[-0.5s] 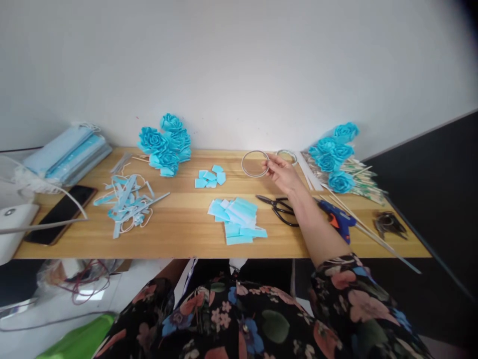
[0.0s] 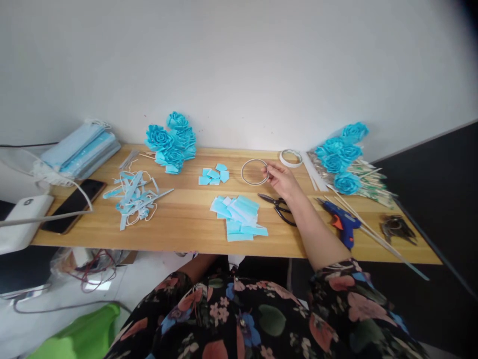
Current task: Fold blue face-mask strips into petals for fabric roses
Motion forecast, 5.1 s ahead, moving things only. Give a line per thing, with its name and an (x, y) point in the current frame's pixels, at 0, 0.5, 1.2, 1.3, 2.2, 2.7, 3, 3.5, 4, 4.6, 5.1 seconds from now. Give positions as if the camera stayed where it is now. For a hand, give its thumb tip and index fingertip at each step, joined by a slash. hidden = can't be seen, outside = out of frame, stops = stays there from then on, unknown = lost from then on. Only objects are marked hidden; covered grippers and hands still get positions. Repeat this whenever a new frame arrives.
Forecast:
thin white tape roll: (255, 173) (257, 175) (259, 180) (256, 167) (253, 174) (254, 171) (254, 173) (255, 172) (252, 172) (250, 167) (246, 162)
right hand: (266, 167)/(264, 162) (270, 166)/(264, 164) (270, 166)/(260, 165) (274, 164)/(262, 164) (262, 173)/(255, 170) (262, 170)/(254, 167) (263, 170)/(255, 169) (264, 169)/(256, 168) (263, 169)/(254, 167) (268, 171)/(263, 169) (285, 212)/(279, 204)

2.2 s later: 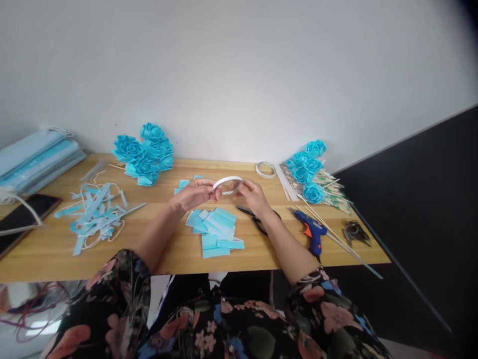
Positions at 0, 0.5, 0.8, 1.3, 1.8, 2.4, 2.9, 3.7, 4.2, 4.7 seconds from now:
thin white tape roll: (228, 185) (228, 183) (229, 184) (229, 183) (227, 183) (224, 179) (220, 173) (208, 172) (208, 172) (220, 178)
black-handled scissors: (257, 218) (257, 218) (257, 218) (257, 218) (257, 218) (257, 218) (255, 217) (272, 192) (227, 199) (230, 199)
left hand: (215, 188)/(220, 189) (218, 185)/(224, 186) (219, 186)/(224, 191) (218, 191)/(228, 189) (217, 183)/(223, 188) (211, 177)/(218, 183) (208, 170)/(215, 176) (200, 174)/(207, 180) (202, 175)/(211, 180) (213, 186)/(218, 191)
right hand: (236, 184)/(230, 181) (237, 182)/(230, 179) (237, 181)/(230, 180) (238, 180)/(232, 179) (238, 181)/(230, 178) (242, 182)/(239, 181) (260, 222)/(255, 214) (267, 205)/(269, 185) (233, 195)/(215, 198) (235, 196)/(215, 198)

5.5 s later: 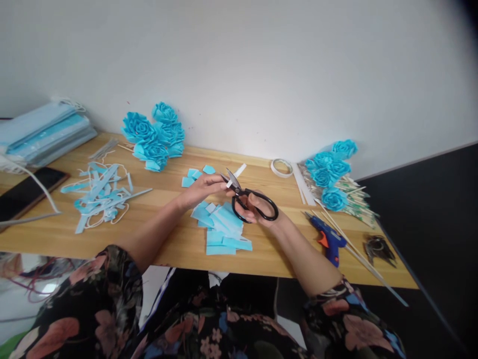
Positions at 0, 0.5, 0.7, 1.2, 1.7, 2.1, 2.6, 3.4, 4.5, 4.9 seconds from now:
thin white tape roll: (238, 174) (232, 171) (228, 167) (228, 167) (234, 171) (231, 172) (237, 172) (227, 169) stops
left hand: (227, 186)/(231, 190) (226, 178)/(226, 185) (221, 171)/(221, 182) (221, 171)/(223, 186) (225, 180)/(228, 189) (226, 183)/(229, 190) (226, 181)/(232, 184) (219, 170)/(221, 182) (225, 177)/(224, 192) (224, 177)/(224, 192)
right hand: (250, 195)/(227, 195) (248, 209)/(223, 205) (251, 209)/(225, 203) (250, 200)/(228, 196) (250, 198)/(228, 196) (249, 199)/(227, 197) (246, 195)/(227, 196) (247, 202)/(226, 198) stops

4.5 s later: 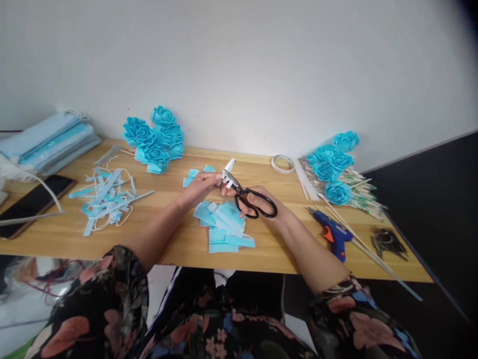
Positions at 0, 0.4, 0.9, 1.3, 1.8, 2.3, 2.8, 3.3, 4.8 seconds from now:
thin white tape roll: (229, 168) (229, 168) (232, 168) (229, 169) (230, 169) (229, 168) (230, 169) (235, 173) (237, 175)
left hand: (224, 175)/(224, 190) (224, 175)/(224, 190) (224, 174)/(228, 180) (220, 168)/(220, 180) (220, 170)/(225, 180) (222, 175)/(224, 185) (223, 176)/(227, 187) (226, 182)/(235, 186) (227, 186)/(231, 191)

